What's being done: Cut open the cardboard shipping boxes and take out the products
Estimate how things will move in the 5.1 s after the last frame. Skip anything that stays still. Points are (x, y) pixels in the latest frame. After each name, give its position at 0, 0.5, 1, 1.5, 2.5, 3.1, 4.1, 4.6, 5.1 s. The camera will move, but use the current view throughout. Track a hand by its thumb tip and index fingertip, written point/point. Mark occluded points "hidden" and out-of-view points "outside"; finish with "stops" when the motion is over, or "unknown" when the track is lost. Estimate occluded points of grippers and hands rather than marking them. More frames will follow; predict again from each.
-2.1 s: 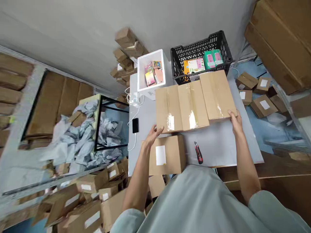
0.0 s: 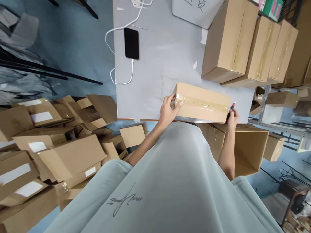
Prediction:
cardboard box with white label: (201, 104) (202, 104) (202, 103) (201, 104) (199, 102) (194, 103) (204, 97) (211, 102) (213, 102)
red and black utility knife: (231, 111) (192, 101) (189, 103) (187, 103) (229, 108) (237, 106) (242, 100) (242, 97) (226, 103)
left hand: (182, 102)/(176, 92) (184, 110)/(177, 91) (184, 111)/(182, 94) (184, 111)/(182, 94) (182, 107)/(179, 91) (180, 105)/(173, 91) (170, 97)/(161, 87) (187, 91)/(187, 84) (195, 93)/(195, 86)
right hand: (231, 108)/(231, 108) (199, 107)/(191, 98) (197, 107)/(188, 101) (196, 107)/(183, 101) (234, 111)/(222, 106) (240, 108)/(231, 106) (237, 101)/(236, 95) (239, 101)/(244, 92) unknown

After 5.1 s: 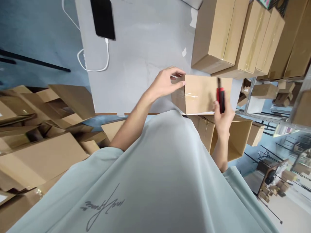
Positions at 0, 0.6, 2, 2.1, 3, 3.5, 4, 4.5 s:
red and black utility knife: (216, 95) (191, 105) (196, 110) (196, 110) (196, 109) (190, 111) (191, 114) (193, 111)

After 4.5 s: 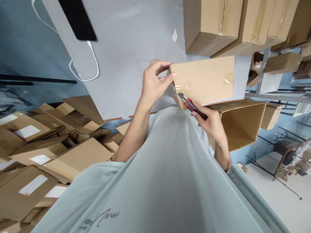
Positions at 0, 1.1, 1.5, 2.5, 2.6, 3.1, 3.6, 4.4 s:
cardboard box with white label: (202, 82) (203, 82) (204, 83) (206, 79) (207, 79) (209, 79) (207, 79) (181, 83)
red and black utility knife: (192, 106) (182, 103) (186, 106) (232, 85) (232, 85) (232, 86) (233, 85) (217, 81)
left hand: (180, 72)/(175, 64) (178, 76)/(173, 65) (178, 78)/(173, 66) (226, 84)/(223, 79) (226, 83)/(224, 78) (226, 83)/(227, 78) (228, 86)/(224, 78) (163, 85)/(143, 77)
right hand: (193, 112)/(189, 100) (192, 116)/(183, 100) (199, 118)/(185, 104) (236, 93)/(232, 82) (235, 92)/(232, 81) (232, 96)/(233, 81) (233, 99)/(231, 82) (216, 77)/(215, 82)

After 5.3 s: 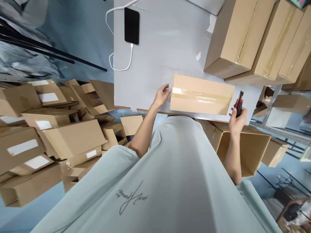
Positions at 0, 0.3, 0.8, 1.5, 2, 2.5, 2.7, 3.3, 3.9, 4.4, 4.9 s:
cardboard box with white label: (201, 96) (197, 92) (194, 94) (196, 94) (201, 94) (208, 97) (211, 99) (204, 97) (204, 97) (218, 98) (219, 98)
red and black utility knife: (239, 105) (219, 98) (183, 94) (182, 92) (208, 97) (232, 103) (231, 104) (248, 107) (242, 101) (249, 98) (210, 108)
left hand: (172, 88)/(170, 83) (176, 101)/(176, 83) (176, 105)/(178, 86) (176, 105)/(177, 86) (179, 103)/(176, 86) (194, 103)/(186, 86) (209, 98)/(203, 83) (198, 94)/(195, 80) (172, 86)/(167, 79) (193, 83)/(193, 79) (202, 87)/(203, 79)
right hand: (235, 108)/(237, 107) (218, 103)/(220, 93) (192, 99)/(185, 90) (192, 97)/(182, 88) (218, 101)/(208, 94) (242, 106)/(230, 100) (241, 107)/(229, 101) (248, 109)/(245, 105) (235, 100)/(234, 103) (242, 100)/(243, 102) (211, 114)/(214, 101)

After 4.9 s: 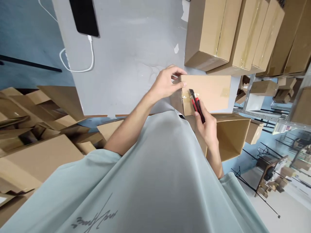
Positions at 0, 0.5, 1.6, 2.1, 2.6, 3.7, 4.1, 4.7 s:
cardboard box with white label: (204, 95) (202, 94) (204, 93) (196, 90) (204, 89) (199, 88) (198, 87) (203, 90)
red and black utility knife: (197, 106) (187, 107) (238, 100) (230, 99) hidden (226, 100) (226, 95) (234, 109)
left hand: (186, 84)/(185, 76) (185, 86)/(186, 77) (186, 82)/(182, 73) (185, 72)/(176, 62) (221, 93)/(220, 88) (222, 91)/(219, 88) (222, 91)/(221, 87) (224, 94)/(222, 87)
right hand: (198, 112)/(199, 98) (188, 115)/(189, 101) (231, 104)/(240, 95) (222, 103)/(229, 93) unknown

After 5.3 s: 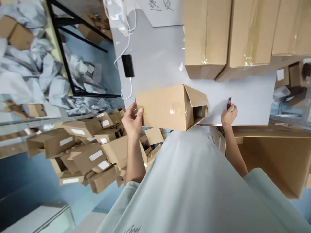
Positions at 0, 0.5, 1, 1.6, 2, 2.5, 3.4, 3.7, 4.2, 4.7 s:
cardboard box with white label: (170, 107) (169, 101) (159, 105) (148, 106) (155, 108) (155, 108) (155, 105) (152, 104) (140, 105) (140, 105)
small yellow and green product box: hidden hidden (193, 103) (202, 105) (203, 104) (167, 103) (166, 85) (170, 88) (145, 99) (150, 97)
left hand: (142, 105)/(136, 102) (134, 103)/(136, 104) (130, 97)/(138, 98) (159, 111)/(159, 101) (171, 115)/(169, 108) (155, 119)/(155, 113) (157, 125)/(164, 126) (158, 122)/(165, 120) (132, 119)/(145, 101) (135, 106)/(150, 97)
right hand: (226, 110)/(233, 104) (202, 99)/(200, 98) (185, 104)/(188, 101) (201, 110)/(208, 107) (202, 108)/(205, 109) (172, 112)/(170, 109) (168, 98)/(173, 88) (171, 100)/(175, 92) (160, 116)/(149, 102) (159, 115)/(157, 103)

